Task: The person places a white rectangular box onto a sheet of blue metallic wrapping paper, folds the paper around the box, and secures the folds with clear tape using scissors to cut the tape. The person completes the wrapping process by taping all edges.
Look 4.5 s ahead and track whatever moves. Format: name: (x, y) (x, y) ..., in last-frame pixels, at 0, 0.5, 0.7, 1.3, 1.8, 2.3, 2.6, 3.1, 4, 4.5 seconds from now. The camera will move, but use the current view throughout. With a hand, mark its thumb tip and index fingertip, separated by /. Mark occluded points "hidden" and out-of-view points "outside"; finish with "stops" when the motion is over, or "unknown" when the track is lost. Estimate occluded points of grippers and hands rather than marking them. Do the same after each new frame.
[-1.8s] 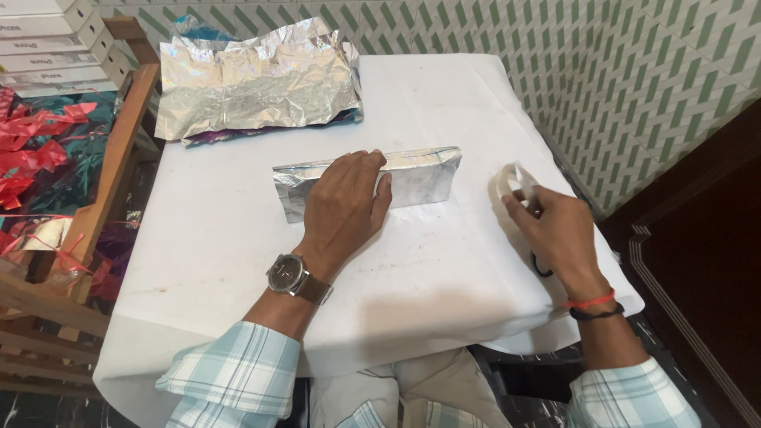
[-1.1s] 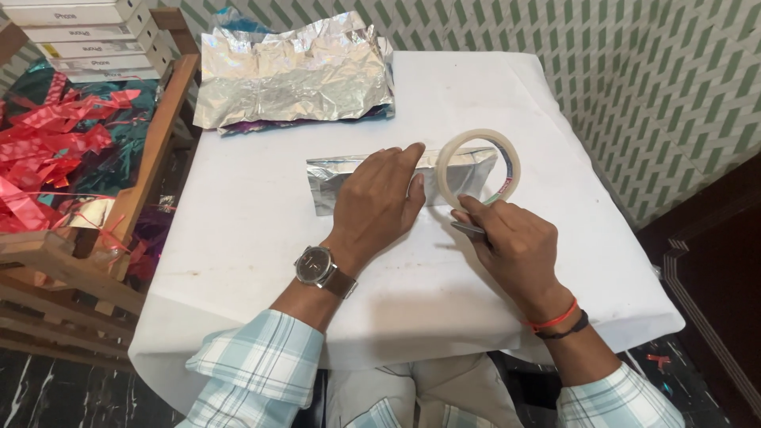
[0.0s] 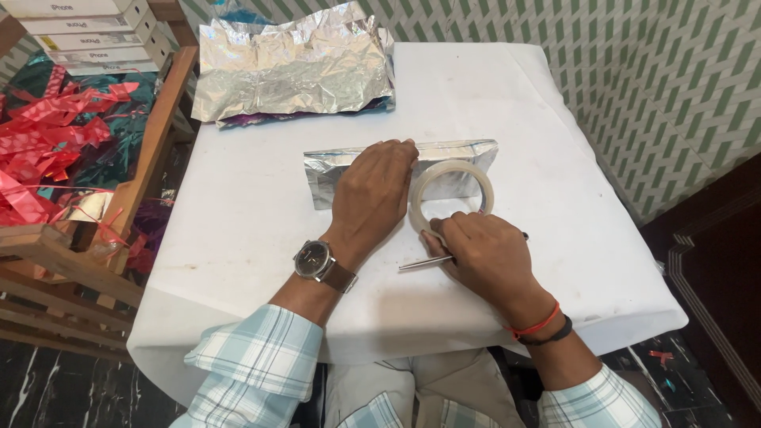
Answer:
roll of clear tape: (451, 199) (428, 205) (429, 205) (430, 207) (434, 209) (432, 210) (427, 210) (420, 210) stops
black-handled scissors: (448, 258) (450, 264) (503, 245) (540, 241) (527, 188) (522, 188) (526, 197) (467, 261) (454, 249) (462, 251)
left hand: (409, 161)/(412, 151) (417, 165)/(412, 148) (418, 166)/(411, 149) (430, 169)/(412, 149) (435, 174)/(413, 149) (433, 173)/(411, 151) (431, 172)/(410, 152) (428, 173)/(409, 153) (430, 174)/(411, 154) (417, 161)/(410, 154)
right hand: (427, 233)/(448, 240) (415, 250)/(433, 236) (478, 217)/(477, 221) (558, 224)/(524, 201) (559, 178)/(550, 165) (525, 201)/(538, 167) (509, 200)/(539, 168) (528, 268)/(473, 229) (504, 258)/(457, 222) (493, 265)/(461, 222)

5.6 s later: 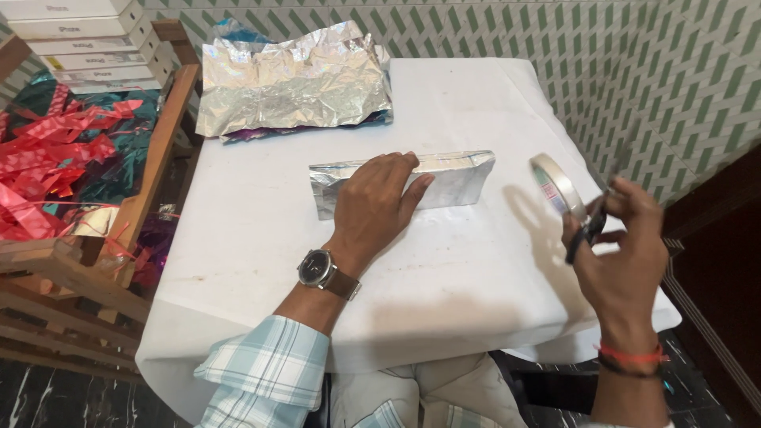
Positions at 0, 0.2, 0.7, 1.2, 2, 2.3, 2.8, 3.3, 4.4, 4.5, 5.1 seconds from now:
roll of clear tape: (555, 187) (537, 182) (524, 187) (534, 186) stops
black-handled scissors: (593, 214) (551, 184) (531, 189) (535, 200) (544, 209) stops
left hand: (428, 177)/(414, 162) (431, 179)/(414, 163) (434, 182)/(414, 164) (443, 196)/(414, 166) (435, 183)/(416, 165) (440, 185)/(416, 169) (421, 176)/(415, 163) (421, 182)/(415, 151) (425, 182)/(407, 136) stops
right hand: (565, 219)/(615, 182) (552, 210)/(560, 170) (528, 216)/(539, 171) (545, 223)/(540, 189) (436, 205)/(446, 181) (446, 196)/(449, 186) (450, 134)/(448, 130) (431, 132)/(425, 127) (422, 156)/(423, 147) (425, 156)/(424, 148) (425, 162)/(427, 154)

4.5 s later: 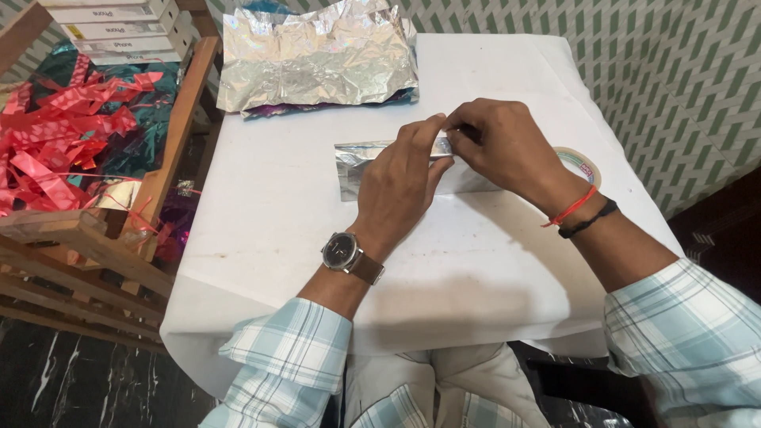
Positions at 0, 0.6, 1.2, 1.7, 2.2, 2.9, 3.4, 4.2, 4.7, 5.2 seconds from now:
left hand: (452, 164)/(437, 113) (450, 165)/(437, 114) (450, 162)/(437, 115) (447, 162)/(437, 116) (449, 163)/(437, 117) (448, 163)/(438, 122) (447, 164)/(438, 129) (430, 157)/(434, 127) stops
right hand: (454, 137)/(453, 129) (454, 142)/(456, 135) (457, 150)/(447, 142) (472, 160)/(450, 145) (481, 173)/(454, 147) (475, 176)/(453, 148) (467, 171)/(449, 146) (458, 184)/(453, 134) (452, 173)/(445, 136) (444, 185)/(437, 133)

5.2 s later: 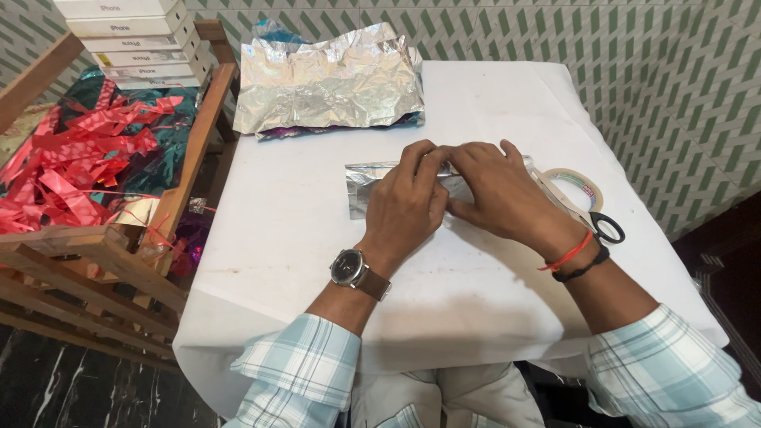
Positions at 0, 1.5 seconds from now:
box wrapped in silver and blue foil: (440, 188) (460, 150)
left hand: (436, 183)/(442, 152) (412, 175)/(423, 140)
right hand: (451, 203)/(443, 154) (467, 174)/(467, 136)

